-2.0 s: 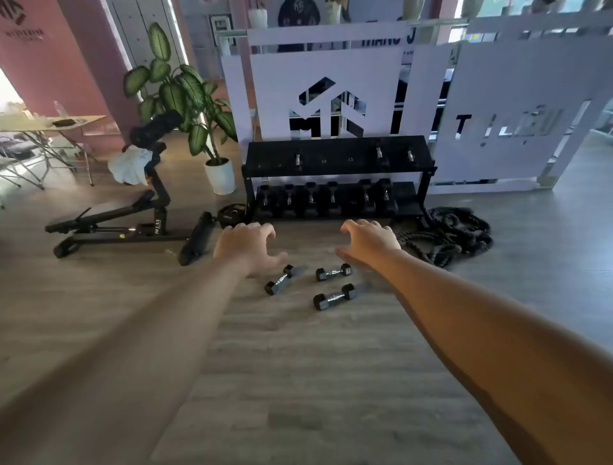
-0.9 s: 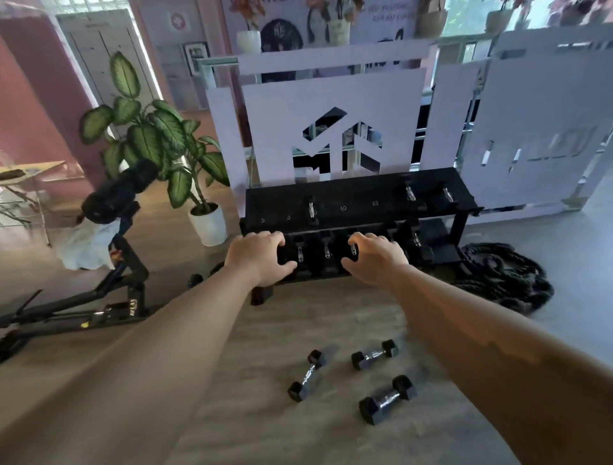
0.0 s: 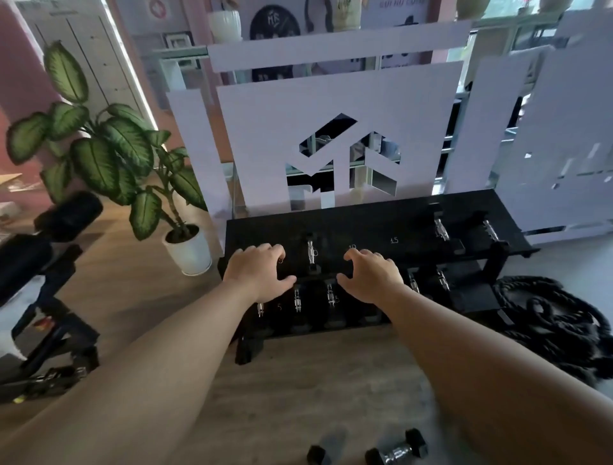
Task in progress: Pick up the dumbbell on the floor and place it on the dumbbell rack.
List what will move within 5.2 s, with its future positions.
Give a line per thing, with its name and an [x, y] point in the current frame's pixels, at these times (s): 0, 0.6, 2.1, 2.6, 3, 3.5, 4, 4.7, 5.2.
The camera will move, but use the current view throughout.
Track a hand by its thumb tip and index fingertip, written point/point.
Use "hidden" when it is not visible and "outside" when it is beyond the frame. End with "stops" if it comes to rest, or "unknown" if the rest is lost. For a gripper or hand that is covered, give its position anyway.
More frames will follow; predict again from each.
small black hex dumbbell: [311, 251] [311, 251] [310, 243] [307, 242] [277, 243] [249, 245] [244, 245] [250, 236] hidden
left hand: [296, 272]/[282, 252] [296, 221]/[291, 209] [308, 239]/[309, 227] [306, 238]/[309, 230] [278, 241]/[282, 231] [250, 244]/[254, 233] [243, 247]/[247, 236] [302, 209]/[300, 207] [358, 205]/[359, 199]
right hand: [339, 273]/[347, 257] [317, 231]/[325, 223] [308, 252]/[314, 249] [307, 253]/[310, 252] [276, 254]/[279, 253] [247, 258]/[251, 257] [241, 258]/[246, 257] [311, 224]/[317, 223] [365, 214]/[373, 212]

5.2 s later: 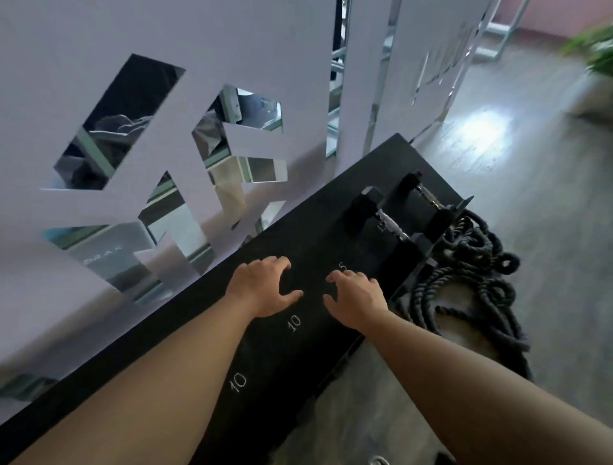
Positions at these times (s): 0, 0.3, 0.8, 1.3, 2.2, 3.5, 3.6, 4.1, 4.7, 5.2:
small black hex dumbbell: [429, 197] [429, 197] [429, 197] [429, 197] [427, 192] [357, 208] [335, 224] [241, 325] [165, 442] [168, 447]
left hand: [305, 289]/[291, 263] [372, 250]/[356, 224] [426, 215]/[409, 193] [429, 177]/[417, 159] [427, 183]/[413, 169] [344, 191]/[338, 168] [321, 207]/[317, 184] [220, 312]/[211, 277] [145, 426]/[151, 380] [150, 428]/[153, 385]
right hand: [323, 293]/[328, 275] [387, 262]/[390, 246] [432, 227]/[432, 218] [447, 197]/[450, 189] [429, 195]/[428, 191] [350, 215]/[356, 210] [329, 231]/[333, 226] [237, 335]/[239, 327] [164, 453]/[168, 441] [169, 454]/[173, 444]

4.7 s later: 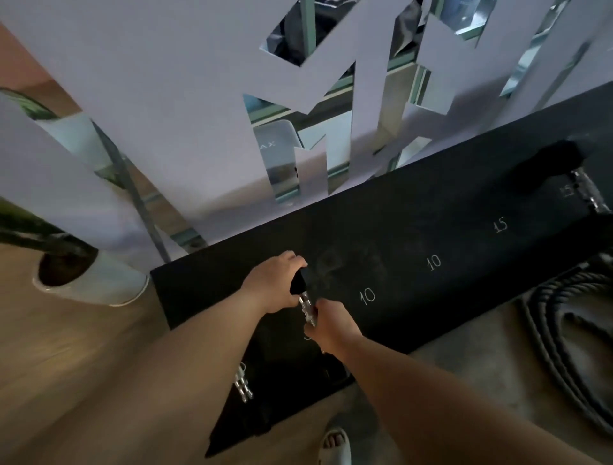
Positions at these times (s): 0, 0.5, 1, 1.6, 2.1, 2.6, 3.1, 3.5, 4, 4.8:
small black hex dumbbell: [311, 316] [304, 324] [310, 336] stops
left hand: [301, 296]/[308, 261] [295, 302]/[299, 269] [298, 309]/[298, 277] [274, 316]/[271, 278] [342, 431]/[333, 366] outside unknown
right hand: [308, 326]/[312, 318] [302, 330]/[307, 324] [321, 341]/[326, 331] [356, 350]/[358, 328] outside/[476, 433] outside unknown

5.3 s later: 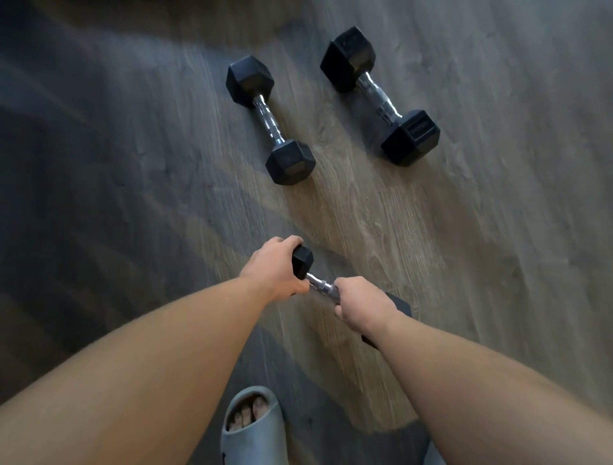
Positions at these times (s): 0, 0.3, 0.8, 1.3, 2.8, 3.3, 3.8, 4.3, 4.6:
black hex dumbbell with chrome handle: [340, 294] [290, 248] hidden hidden hidden hidden hidden hidden hidden
left hand: [310, 281]/[303, 240] [246, 228]/[231, 161] unknown
right hand: [340, 301]/[336, 298] [291, 261]/[286, 255] unknown

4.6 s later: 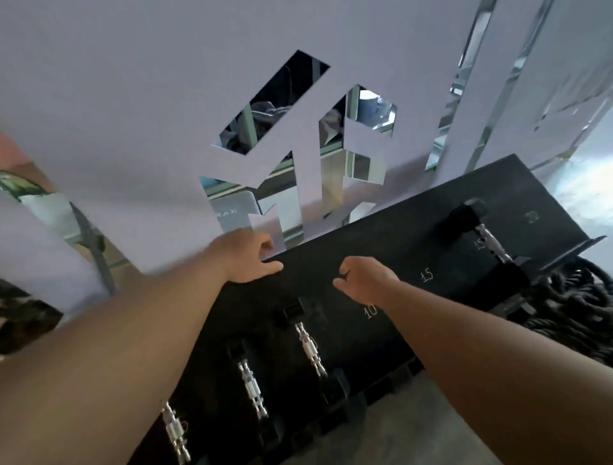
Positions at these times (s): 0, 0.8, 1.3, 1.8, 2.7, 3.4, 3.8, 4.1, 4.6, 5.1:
right hand: [334, 280]/[343, 277] outside unknown

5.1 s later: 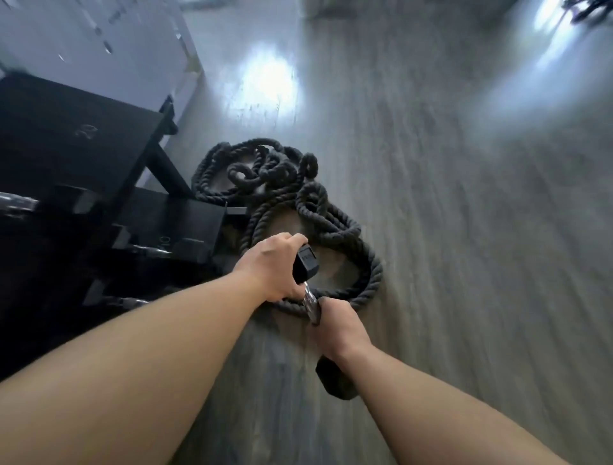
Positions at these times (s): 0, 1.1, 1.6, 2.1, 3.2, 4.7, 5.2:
black hex dumbbell with chrome handle: [318, 316] outside outside outside hidden hidden hidden
left hand: [311, 291]/[304, 243] outside outside outside unknown
right hand: [312, 319]/[314, 320] outside outside outside outside unknown

